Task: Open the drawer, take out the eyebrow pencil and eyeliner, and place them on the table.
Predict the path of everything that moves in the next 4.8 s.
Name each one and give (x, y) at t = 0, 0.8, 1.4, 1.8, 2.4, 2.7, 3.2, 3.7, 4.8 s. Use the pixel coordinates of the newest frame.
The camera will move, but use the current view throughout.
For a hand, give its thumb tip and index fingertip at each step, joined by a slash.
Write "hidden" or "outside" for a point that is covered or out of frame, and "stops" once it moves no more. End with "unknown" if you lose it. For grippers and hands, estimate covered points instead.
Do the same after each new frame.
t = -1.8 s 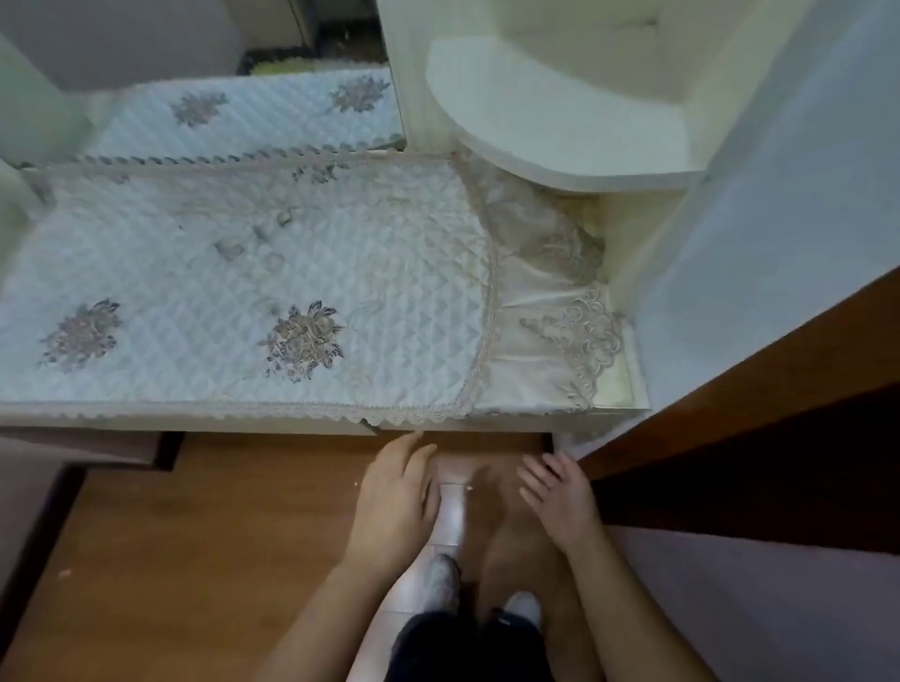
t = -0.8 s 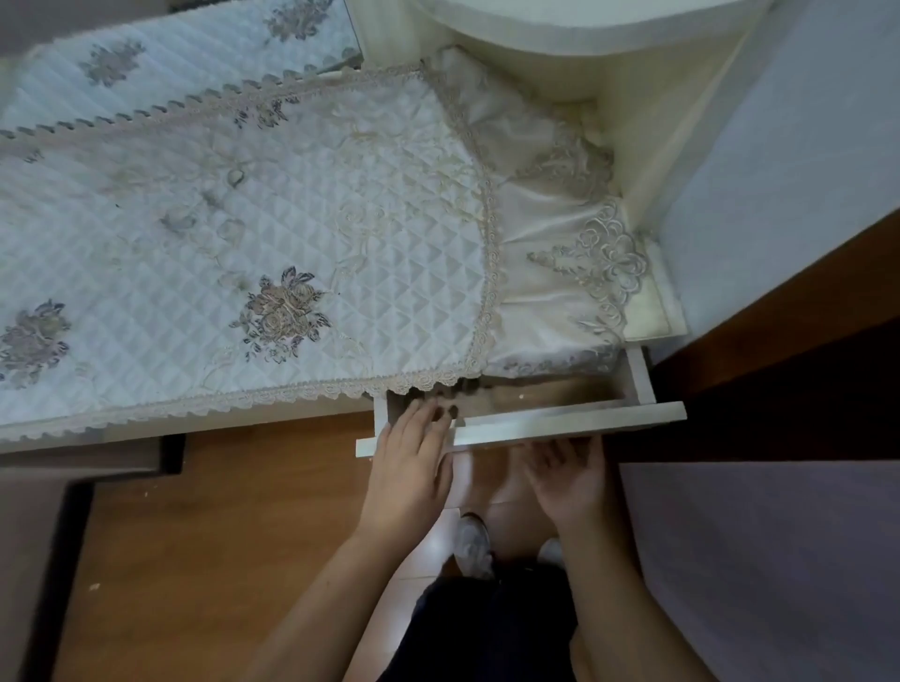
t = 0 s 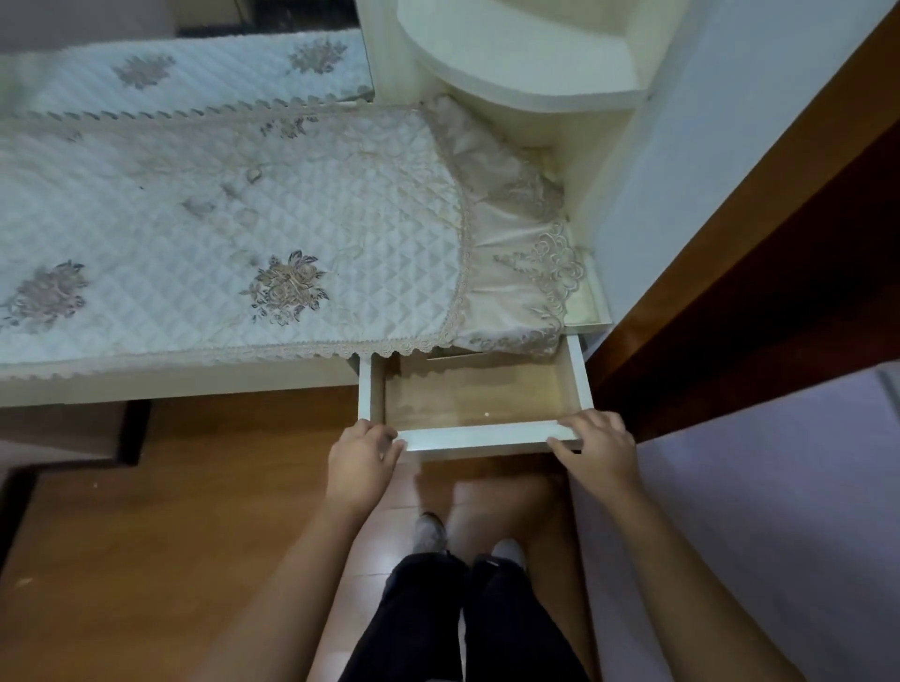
white wooden drawer: (475, 401) (484, 443) stops
black eyeliner pen: hidden (456, 423) (465, 465) (468, 482) (436, 437) (423, 438) (391, 428) (315, 299) (295, 247)
thin silver eyebrow pencil: hidden (482, 454) (482, 454) (482, 454) (463, 477) (463, 487) (478, 472) (443, 285) (411, 238)
left hand: (400, 435)/(394, 432) (403, 515)/(392, 511) (440, 458)/(436, 438) (449, 490)/(445, 480) (418, 464)/(419, 461) (411, 471)/(413, 471) (386, 468)/(389, 466) (312, 321)/(311, 325) (353, 412)/(327, 391)
right hand: (552, 436)/(561, 419) (570, 495)/(578, 497) (503, 469)/(506, 456) (513, 464)/(509, 460) (485, 490)/(491, 491) (475, 488)/(488, 495) (500, 479)/(497, 479) (452, 300)/(449, 294) (444, 340)/(449, 321)

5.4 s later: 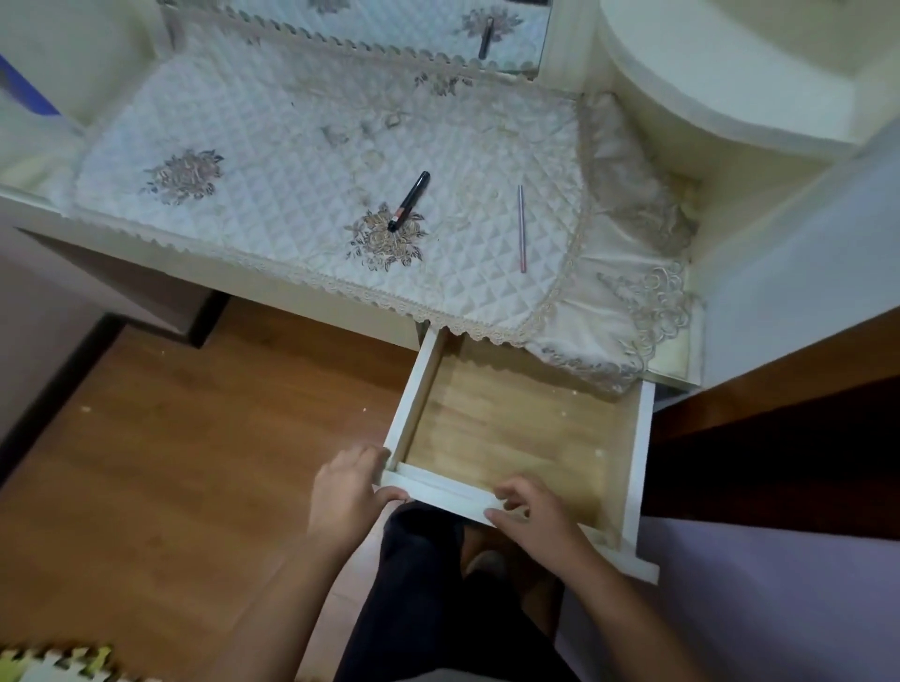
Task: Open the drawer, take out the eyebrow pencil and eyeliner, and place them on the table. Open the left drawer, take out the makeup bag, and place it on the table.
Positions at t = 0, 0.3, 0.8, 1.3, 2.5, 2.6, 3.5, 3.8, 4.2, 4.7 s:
white wooden drawer: (517, 447) (531, 415) (522, 364) (507, 337) (260, 305) (260, 305) hidden hidden hidden hidden
left hand: (409, 485)/(387, 453) (428, 434)/(402, 375) (451, 374)/(436, 316) (449, 359)/(437, 311) (80, 405)/(88, 405) (65, 418)/(77, 421) (25, 252)/(51, 262) (51, 239)/(89, 255) (59, 245)/(105, 249) (60, 244)/(108, 246)
right hand: (485, 510)/(489, 490) (511, 453)/(525, 424) (527, 390)/(551, 327) (533, 368)/(554, 328) (284, 354)/(294, 340) (246, 347)/(258, 336) (54, 176)/(74, 162) (62, 186)/(76, 168) (67, 189)/(81, 169) (71, 192)/(81, 169)

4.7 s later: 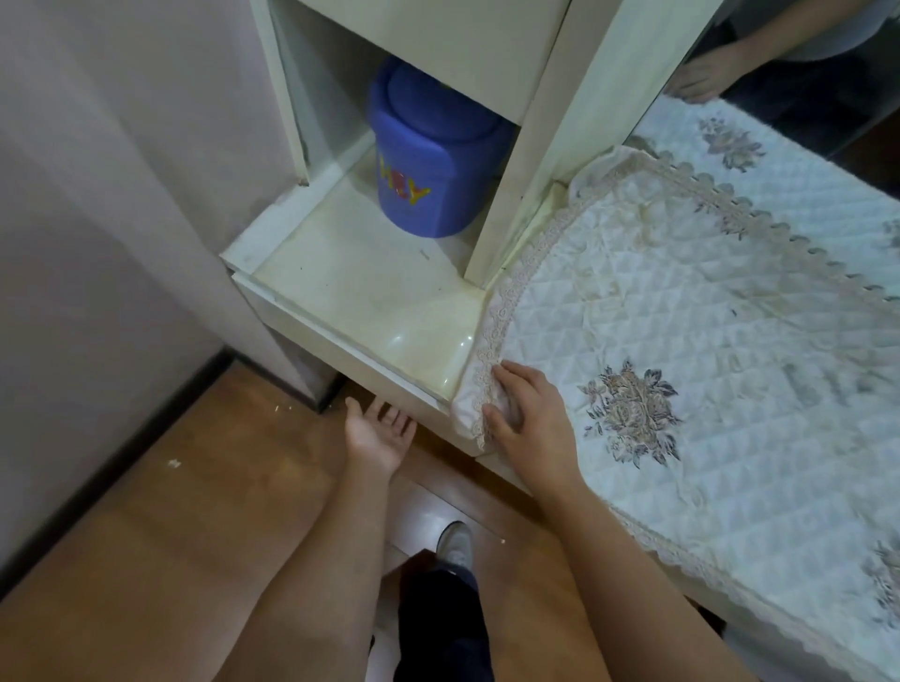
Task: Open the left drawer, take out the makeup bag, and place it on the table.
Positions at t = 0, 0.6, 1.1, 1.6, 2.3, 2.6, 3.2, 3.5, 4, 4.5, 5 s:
white wooden drawer: (354, 366) (301, 447) (263, 480) (263, 480) (274, 475) (280, 448) (344, 377) (353, 368) (347, 357) stops
cream makeup bag with snap flap: hidden (337, 455) (337, 455) (328, 461) (320, 467) (383, 415) (538, 415) (586, 449) (686, 393) (669, 365) (668, 364)
left hand: (353, 393)/(391, 391) (248, 521)/(312, 518) (192, 524)/(203, 519) (214, 543)/(227, 518) (194, 541)/(227, 513) (227, 490)/(265, 469) (318, 379)/(342, 372) (349, 360)/(364, 351) (443, 433)/(463, 437) (469, 396)/(456, 381) (436, 247)/(378, 187)
right hand: (484, 404)/(493, 364) (489, 402)/(497, 362) (383, 452)/(392, 426) (324, 490)/(362, 450) (343, 478)/(344, 460) (414, 454)/(413, 438) (558, 474)/(568, 461) (612, 511)/(621, 494) (728, 441)/(730, 426) (715, 376)/(722, 345) (538, 284)/(552, 257)

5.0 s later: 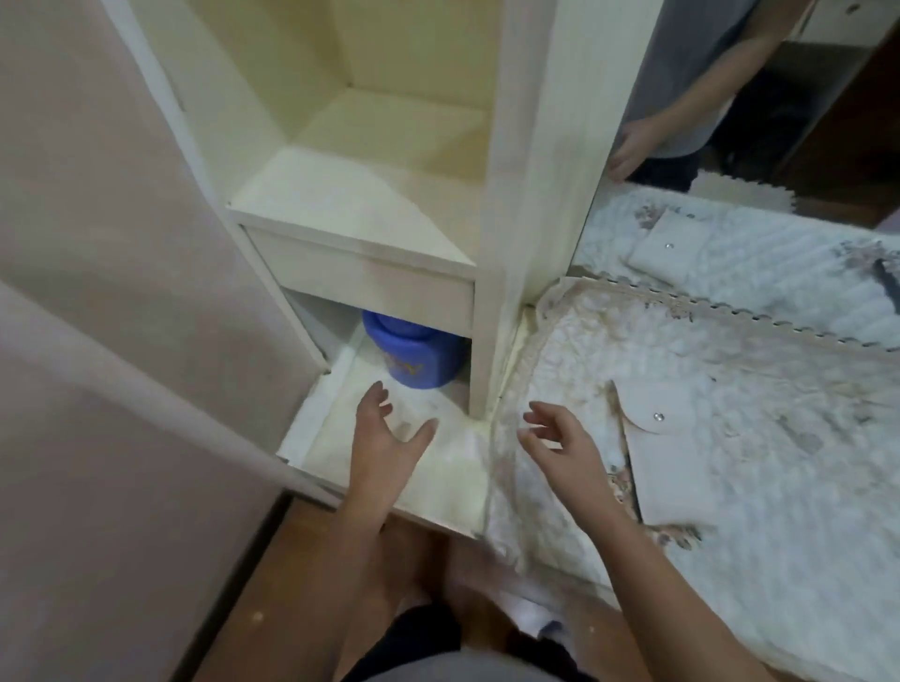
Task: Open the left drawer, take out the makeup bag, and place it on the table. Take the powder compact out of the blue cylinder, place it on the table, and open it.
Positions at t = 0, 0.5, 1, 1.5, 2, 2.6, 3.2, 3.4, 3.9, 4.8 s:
blue cylindrical container: (419, 354) (413, 355) (408, 362) (397, 411) (398, 421) stops
blue lid with yellow knob: (411, 326) (402, 326) (390, 328) (364, 382) (356, 398) (336, 385) (239, 408) (234, 412) (263, 405) (375, 395)
round white powder compact: hidden hidden hidden hidden hidden (383, 423) (365, 401) (371, 402) (368, 391) (486, 432)
left hand: (434, 419)/(382, 381) (412, 340)/(380, 313) (394, 366)/(364, 314) (366, 450)/(330, 371) (347, 409)/(348, 372) (335, 380)/(331, 364) (233, 404)/(229, 388) (229, 412)/(227, 394) (267, 400)/(258, 383) (371, 389)/(369, 376)
right hand: (520, 430)/(527, 401) (414, 389)/(444, 356) (388, 369)/(426, 333) (367, 444)/(426, 388) (405, 452)/(438, 403) (408, 443)/(430, 401) (347, 410)/(353, 370) (348, 421)/(357, 373) (346, 410)/(366, 342) (482, 432)/(505, 398)

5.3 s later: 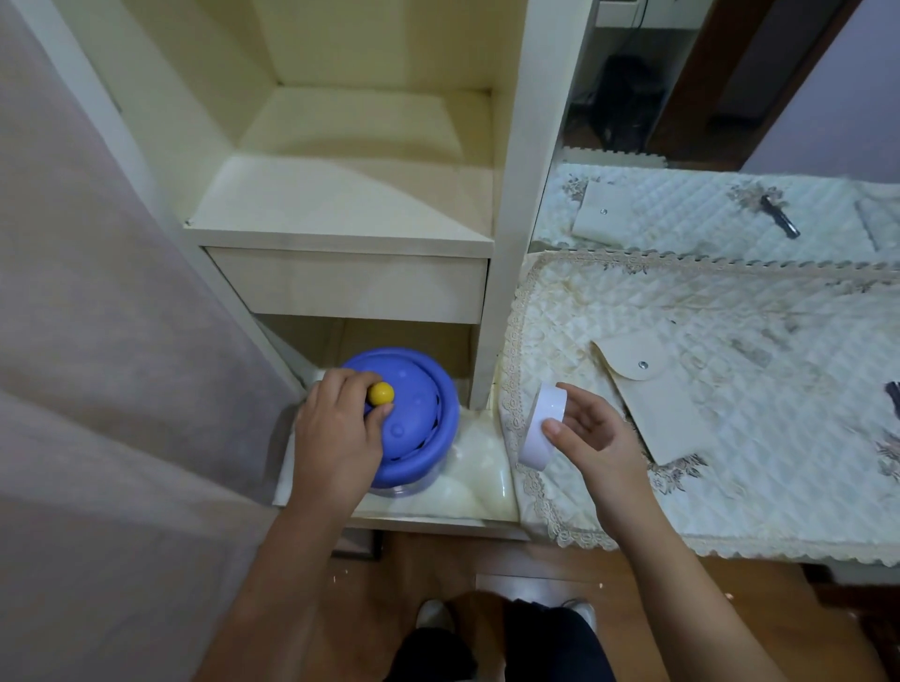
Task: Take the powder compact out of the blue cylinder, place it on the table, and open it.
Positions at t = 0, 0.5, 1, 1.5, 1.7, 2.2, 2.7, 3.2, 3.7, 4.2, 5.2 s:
round white powder compact: (543, 426) (540, 432) (528, 435) (657, 484) (748, 512) outside (847, 429) (873, 418) outside (865, 436) (790, 419)
left hand: (381, 403)/(376, 386) (378, 401)/(373, 383) (386, 403)/(380, 381) (559, 460)/(563, 440) (602, 463)/(609, 444) (798, 432)/(780, 412) (801, 423)/(776, 412) (890, 395)/(861, 392) outside/(892, 401) (852, 421)/(846, 415) (781, 445)/(763, 410)
right hand: (542, 427)/(552, 384) (534, 430)/(551, 389) (519, 432)/(540, 391) (658, 473)/(673, 442) (754, 500)/(769, 478) (893, 437)/outside (847, 440)/(844, 388) (893, 429)/(869, 384) outside outside/(887, 406) (799, 349)/(832, 375)

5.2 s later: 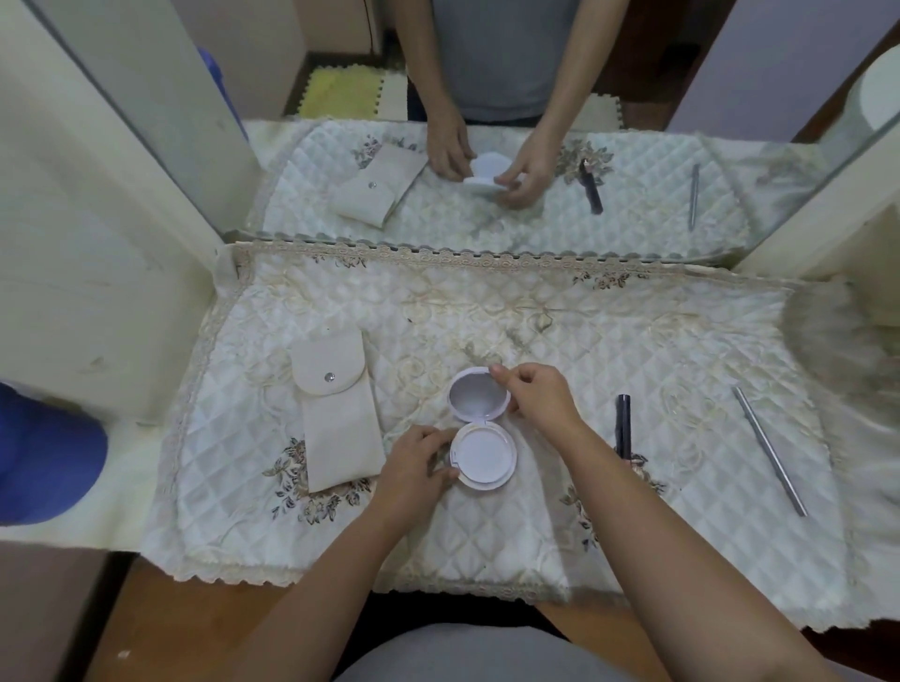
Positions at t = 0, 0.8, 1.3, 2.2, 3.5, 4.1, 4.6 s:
black eyeliner pen: (624, 433) (624, 433) (627, 429) (752, 477) (648, 452) (678, 481) (678, 481)
thin silver eyebrow pencil: (769, 450) (769, 450) (769, 450) (769, 450) (776, 450) (816, 460) (824, 464)
left hand: (458, 470)/(460, 427) (546, 457)/(553, 441) (643, 443)/(624, 432) (760, 475)/(759, 492) (637, 449)/(621, 439) (793, 479)/(793, 479) (778, 496)/(805, 500)
right hand: (489, 363)/(513, 394) (700, 514)/(697, 505) (732, 461)/(724, 451) (749, 457)/(752, 463) (772, 448)/(775, 443) (800, 458)/(810, 461) (815, 450)/(821, 456)

